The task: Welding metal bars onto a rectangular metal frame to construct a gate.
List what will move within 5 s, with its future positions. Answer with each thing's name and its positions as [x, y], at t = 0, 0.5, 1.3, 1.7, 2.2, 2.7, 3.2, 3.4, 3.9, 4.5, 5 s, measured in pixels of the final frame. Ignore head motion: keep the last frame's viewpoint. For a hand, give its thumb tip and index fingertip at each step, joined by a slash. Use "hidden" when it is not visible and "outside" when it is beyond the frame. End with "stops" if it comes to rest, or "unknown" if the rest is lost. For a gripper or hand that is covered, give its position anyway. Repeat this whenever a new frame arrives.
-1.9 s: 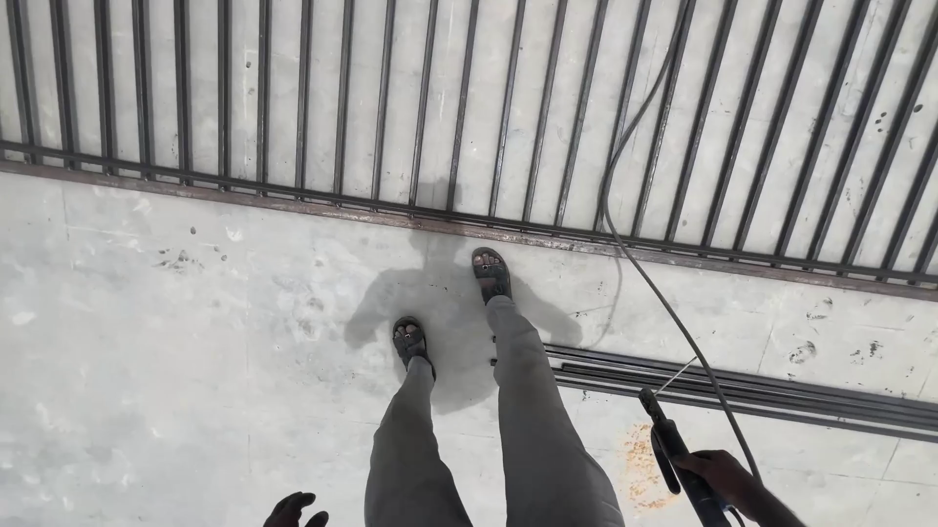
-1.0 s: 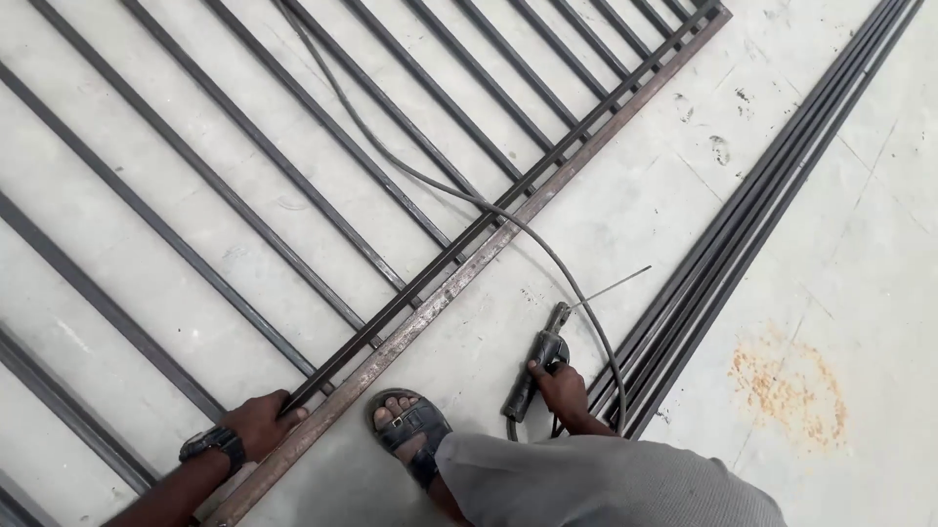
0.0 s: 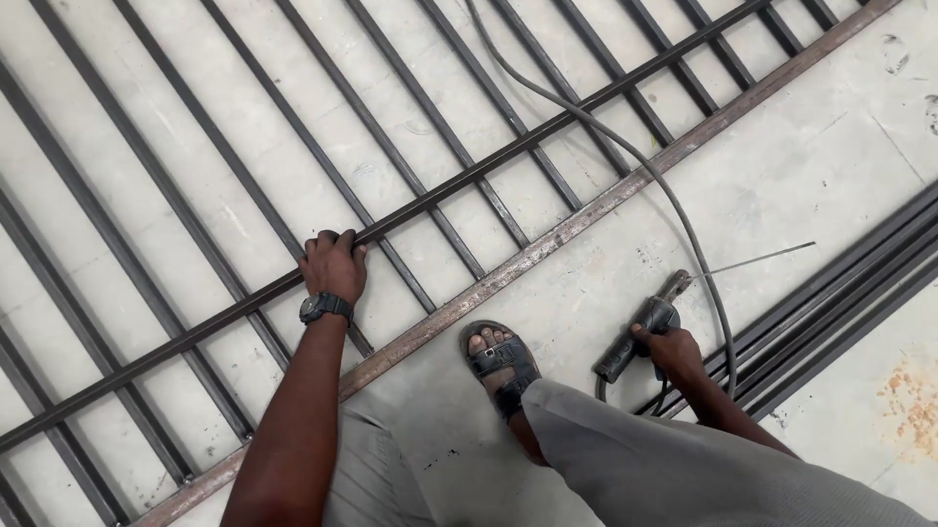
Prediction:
welding electrode holder: [648, 322] [631, 302] [596, 317] [510, 353] [510, 353] [510, 353] [510, 353] [510, 353] [510, 353] [510, 353] [609, 320]
yellow tape measure: hidden hidden [635, 324] [503, 237] [551, 286] [652, 188] [474, 227] [470, 225] [465, 228] [508, 283] [517, 349]
long dark metal bar: [403, 214] [304, 214] stops
left hand: [359, 250]/[348, 238] [335, 251]/[316, 258] [340, 258]/[326, 252] [348, 252]/[335, 251] [344, 247]/[337, 256] [346, 251]/[340, 258] [348, 252]/[343, 259] [345, 250]/[342, 256] [346, 251]/[340, 260] [347, 251]/[341, 259] [352, 248]/[346, 254]
right hand: [630, 331]/[643, 355] [640, 302]/[653, 323] [633, 293]/[625, 292] [495, 255]/[505, 232] [551, 304]/[549, 268] [643, 206]/[651, 191] [488, 240]/[486, 222] [482, 242]/[483, 223] [482, 243]/[484, 226] [531, 296]/[528, 271] [628, 291]/[682, 268]

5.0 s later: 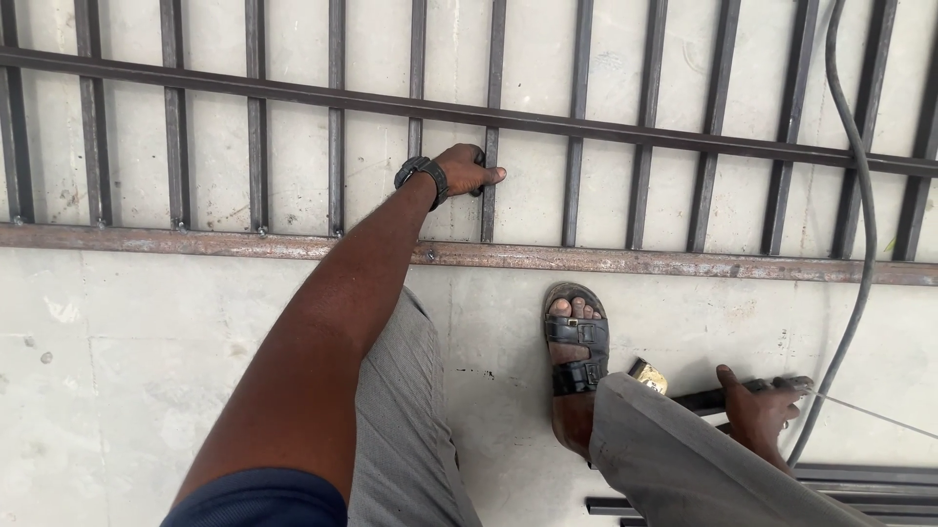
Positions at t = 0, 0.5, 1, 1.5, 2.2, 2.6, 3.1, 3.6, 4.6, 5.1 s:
welding electrode holder: [737, 395] [783, 407] [830, 352] [668, 314] [658, 320] [663, 317] [665, 318] [654, 318] stops
right hand: [718, 367]/[778, 377] [738, 410]/[780, 426] [876, 365]/[886, 319] [645, 398]/[685, 283] [634, 400]/[662, 286] [641, 400]/[668, 287] [642, 398]/[671, 285] [639, 398]/[665, 286] stops

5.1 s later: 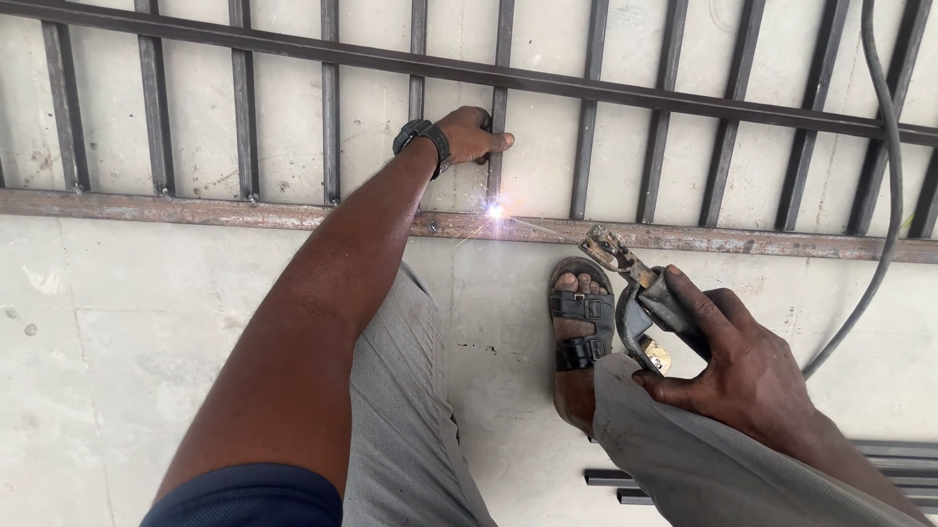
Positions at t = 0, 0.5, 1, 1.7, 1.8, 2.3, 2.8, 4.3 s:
welding electrode holder: [663, 305] [667, 299] [666, 302] [787, 320] [788, 339] [801, 356] stops
yellow tape measure: [655, 356] [655, 356] [655, 356] [655, 356] [655, 356] [655, 356] [648, 328] [664, 234]
left hand: [512, 139]/[495, 141] [512, 137]/[494, 139] [513, 138]/[494, 136] [509, 126]/[484, 134] [511, 120]/[482, 132] [568, 115]/[523, 96] [573, 99]/[543, 75] [533, 141]/[509, 136]
right hand: [642, 386]/[671, 267] [643, 380]/[679, 261] [642, 388]/[671, 268] [746, 325]/[777, 317] [753, 324]/[787, 337] [658, 298]/[694, 274] [626, 321]/[636, 293] [633, 242]/[645, 212]

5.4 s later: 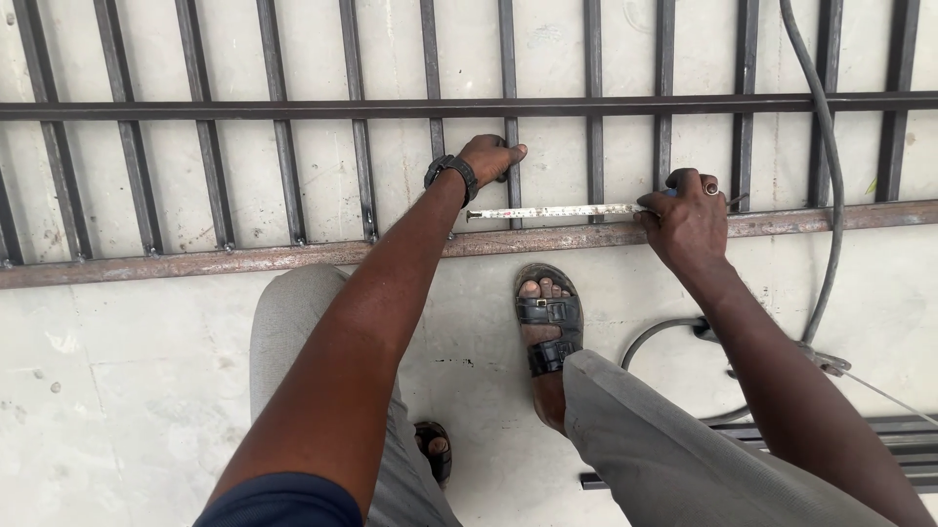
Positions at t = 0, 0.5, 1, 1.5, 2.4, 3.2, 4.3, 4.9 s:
welding electrode holder: [803, 354] [803, 354] [803, 354] [803, 354] [784, 307] [778, 351] [669, 328] [667, 333]
yellow tape measure: [667, 202] [636, 199] [638, 195] [661, 219] [619, 320] stops
left hand: [525, 148]/[511, 163] [526, 143]/[511, 159] [523, 137]/[508, 149] [524, 135]/[510, 146] [524, 106]/[507, 116] [524, 139]/[507, 149] [519, 142]/[502, 151] [522, 147]/[508, 159]
right hand: [641, 219]/[646, 201] [614, 219]/[619, 203] [614, 215]/[620, 199] [633, 235]/[639, 213] [768, 258]/[776, 266] [807, 389]/[832, 331] [637, 409]/[677, 292] [637, 414]/[675, 301]

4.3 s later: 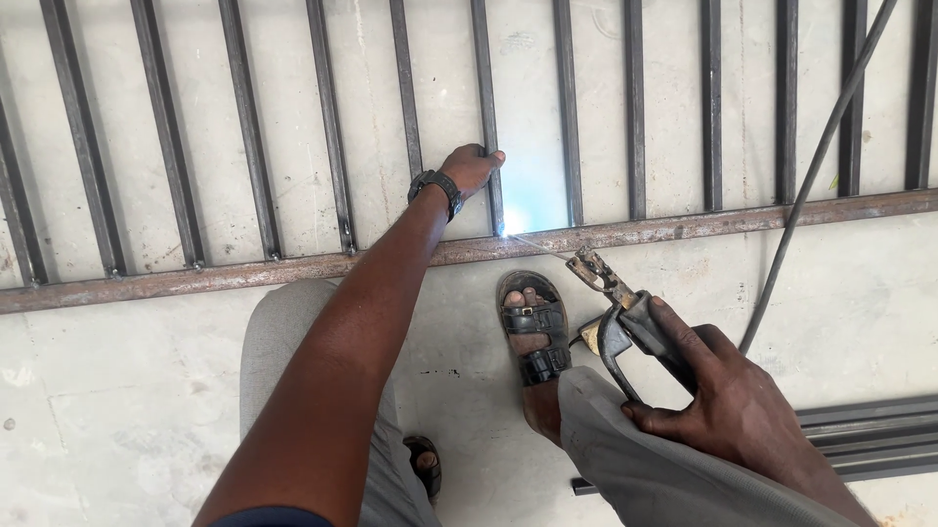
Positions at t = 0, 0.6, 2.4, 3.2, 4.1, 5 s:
welding electrode holder: [652, 331] [651, 336] hidden outside [877, 347] [921, 305]
yellow tape measure: [594, 337] [594, 337] [594, 337] [594, 337] [594, 337] [553, 266]
left hand: [503, 154]/[487, 163] [506, 159]/[493, 171] [377, 127]/[377, 94] [292, 190]/[286, 154] [219, 352]/[164, 307] [504, 263]/[517, 226]

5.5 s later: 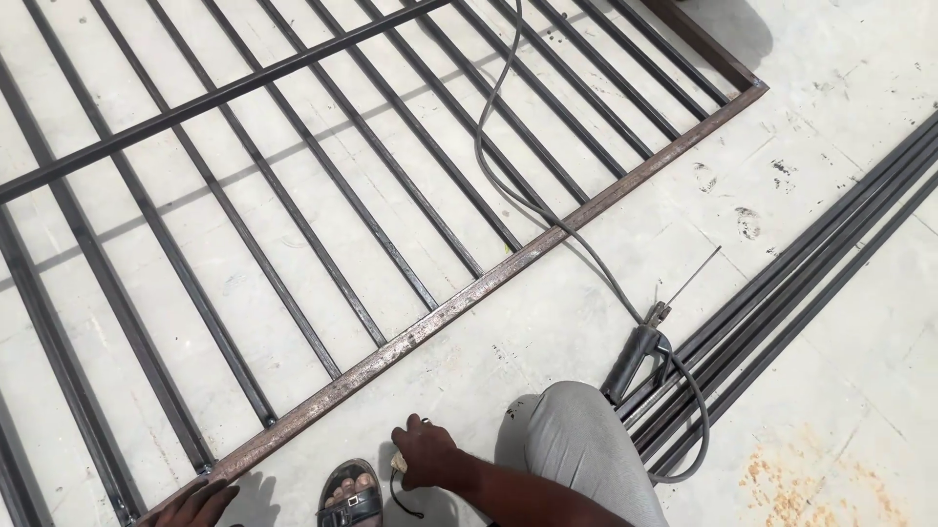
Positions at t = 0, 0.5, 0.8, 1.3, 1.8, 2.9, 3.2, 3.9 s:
yellow tape measure: [400, 463] [401, 437] [408, 426] [442, 360] [448, 367] [458, 344] [456, 346] [435, 375]
left hand: [241, 509]/[236, 480] [171, 443]/[170, 392] [293, 467]/[271, 407] [331, 416]/[302, 365] [309, 363]/[262, 320] [280, 362]/[244, 327] [259, 376]/[222, 342] [315, 374]/[290, 321]
right hand: [410, 485]/[404, 443] [390, 461]/[389, 417] [397, 455]/[395, 413] [429, 371]/[424, 354] [432, 351]/[430, 346] [442, 316]/[439, 316] [443, 314]/[441, 314] [412, 364]/[412, 344]

